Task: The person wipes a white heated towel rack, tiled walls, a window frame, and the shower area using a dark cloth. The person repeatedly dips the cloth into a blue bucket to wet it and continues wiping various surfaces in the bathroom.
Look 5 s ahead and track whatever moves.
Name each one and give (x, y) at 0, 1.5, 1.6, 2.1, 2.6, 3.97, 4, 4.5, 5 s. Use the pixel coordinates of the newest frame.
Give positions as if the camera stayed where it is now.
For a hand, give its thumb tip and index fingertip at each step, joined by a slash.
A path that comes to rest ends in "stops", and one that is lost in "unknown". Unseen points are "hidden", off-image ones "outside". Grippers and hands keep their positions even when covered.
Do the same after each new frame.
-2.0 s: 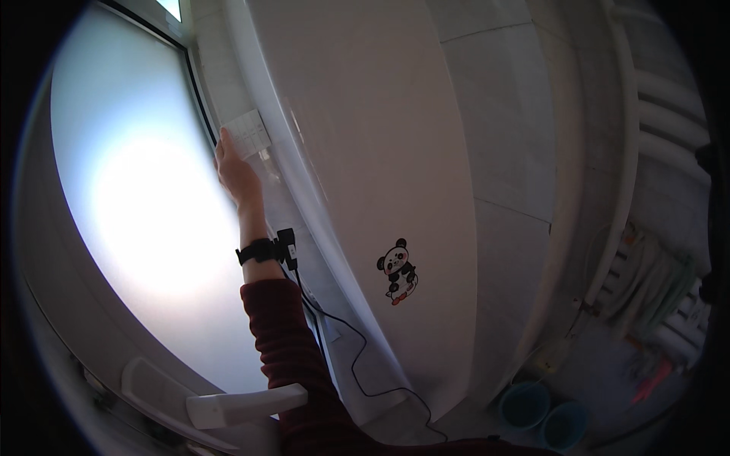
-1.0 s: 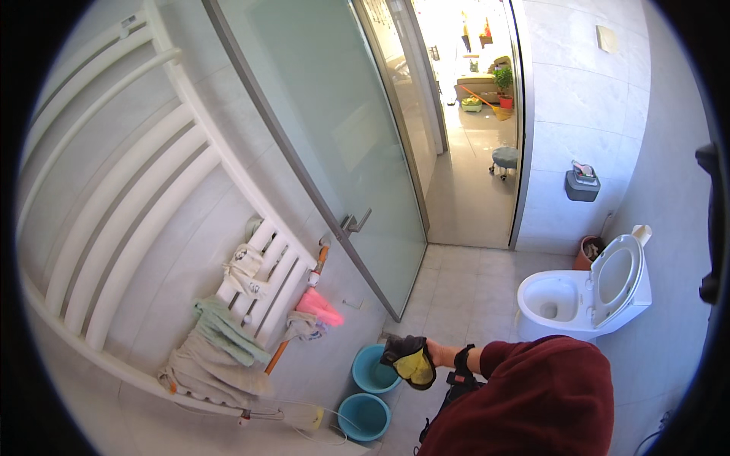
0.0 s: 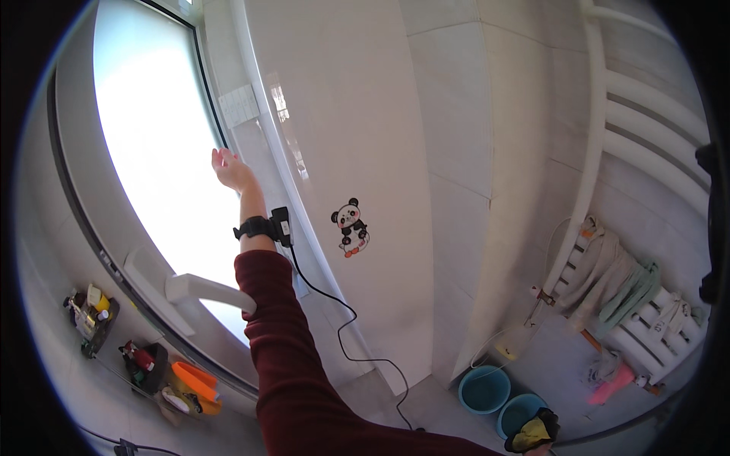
dark grey and yellow cloth: (532, 432) (393, 217) (397, 256) (383, 260) (305, 131) (407, 177) (409, 189) (401, 300) (365, 377)
left hand: (223, 150)/(217, 149) (364, 408)/(368, 405) (369, 431)/(370, 427) outside/(365, 449) (358, 395)/(350, 383) outside outside outside (318, 442)/(309, 436)
right hand: (551, 430)/(546, 421) (380, 231)/(375, 209) (384, 268)/(377, 253) (373, 271)/(359, 266) (295, 150)/(270, 127) (396, 166)/(399, 143) (400, 178)/(403, 154) (408, 287)/(422, 283) (355, 373)/(350, 368)

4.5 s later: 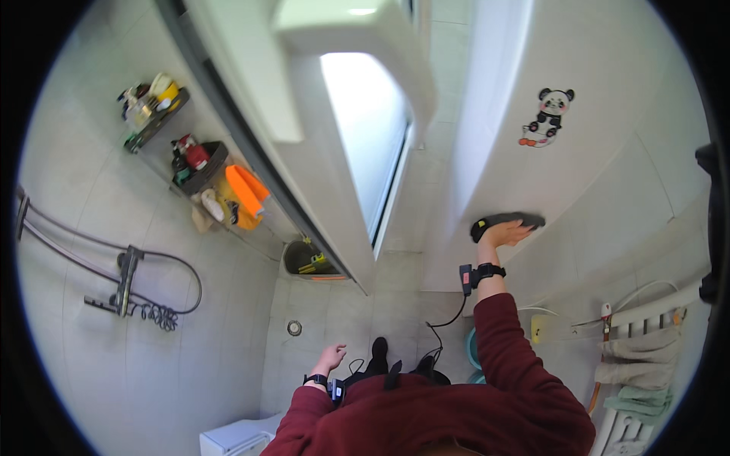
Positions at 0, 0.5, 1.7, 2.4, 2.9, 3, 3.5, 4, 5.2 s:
dark grey and yellow cloth: (504, 225) (425, 282) (327, 182) (369, 129) (347, 200) (322, 233) (207, 247) (365, 27) hidden
frosted glass window sash: (356, 120) (356, 120) (285, 50) (193, 113) (172, 102) (174, 90) (195, 66) (168, 66) (275, 256)
left hand: (346, 351)/(345, 345) (334, 319)/(328, 307) (218, 213)/(225, 189) (158, 333)/(148, 297) (158, 368)/(151, 327) (157, 362)/(154, 323) (163, 346)/(156, 313) (170, 349)/(162, 310) (290, 369)/(222, 350)
right hand: (520, 219)/(533, 224) (420, 273)/(416, 263) (316, 195)/(311, 174) (359, 126)/(370, 101) (342, 195)/(363, 173) (304, 231)/(329, 202) (203, 273)/(175, 265) (359, 27)/outside (434, 312)/(443, 296)

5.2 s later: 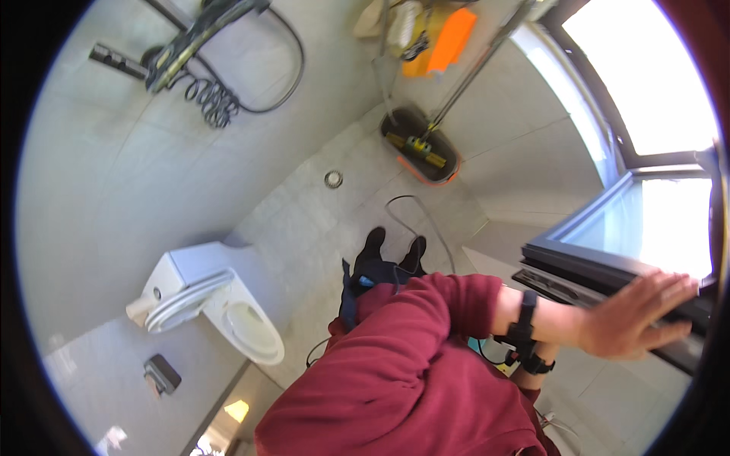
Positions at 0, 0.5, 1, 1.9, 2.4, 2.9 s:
dark grey and yellow cloth: hidden hidden (524, 294) (470, 293) (459, 291) (483, 310)
frosted glass window sash: (644, 234) (620, 245) (608, 245) stops
left hand: (648, 347)/(677, 330) (627, 343)/(651, 327) (580, 358)/(600, 332) (361, 326)/(350, 314) (343, 367)/(339, 362) (364, 380)/(362, 375)
right hand: (568, 313)/(574, 307) (527, 327)/(522, 320) (518, 310)/(506, 307) (480, 275)/(465, 280) (470, 273)/(457, 277) (494, 294)/(480, 293)

